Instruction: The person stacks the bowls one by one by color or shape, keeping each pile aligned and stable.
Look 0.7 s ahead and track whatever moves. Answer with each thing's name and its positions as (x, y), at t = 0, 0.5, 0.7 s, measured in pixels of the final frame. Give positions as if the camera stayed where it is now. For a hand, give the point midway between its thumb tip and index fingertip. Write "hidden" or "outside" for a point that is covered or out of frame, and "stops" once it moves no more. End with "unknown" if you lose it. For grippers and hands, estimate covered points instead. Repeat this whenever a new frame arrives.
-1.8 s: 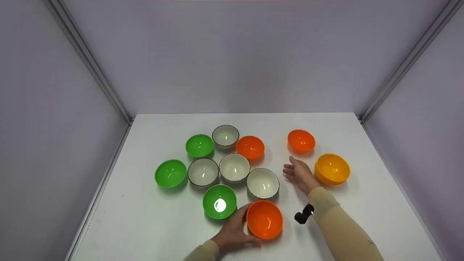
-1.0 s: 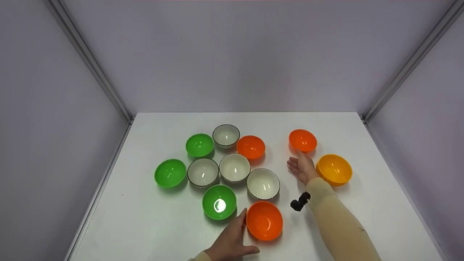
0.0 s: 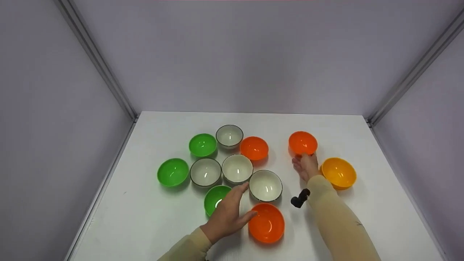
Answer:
orange plastic bowl: (302, 144) (293, 150) (291, 153)
left hand: (252, 197) (255, 182) (255, 181)
right hand: (302, 152) (295, 158) (295, 161)

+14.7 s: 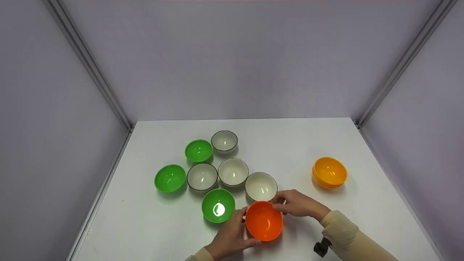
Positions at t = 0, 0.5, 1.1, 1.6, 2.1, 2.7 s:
orange plastic bowl: (264, 221) (264, 221) (279, 218) (292, 205) (297, 190) (298, 181)
left hand: (254, 224) (255, 229) (268, 227) (281, 224) (291, 212) (292, 202)
right hand: (271, 207) (270, 213) (286, 208) (302, 197) (308, 185) (299, 187)

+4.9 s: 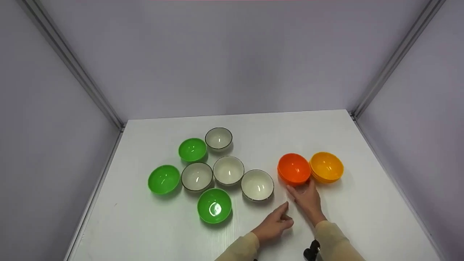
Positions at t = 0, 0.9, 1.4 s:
left hand: (289, 212) (252, 212) (248, 199)
right hand: (296, 181) (278, 195) (265, 177)

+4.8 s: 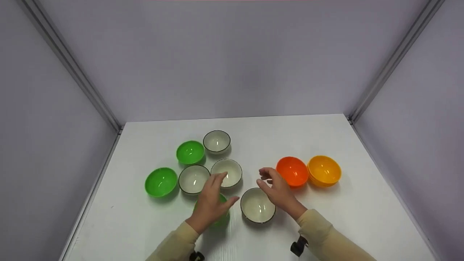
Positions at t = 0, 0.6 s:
left hand: (232, 185) (220, 171)
right hand: (257, 176) (246, 163)

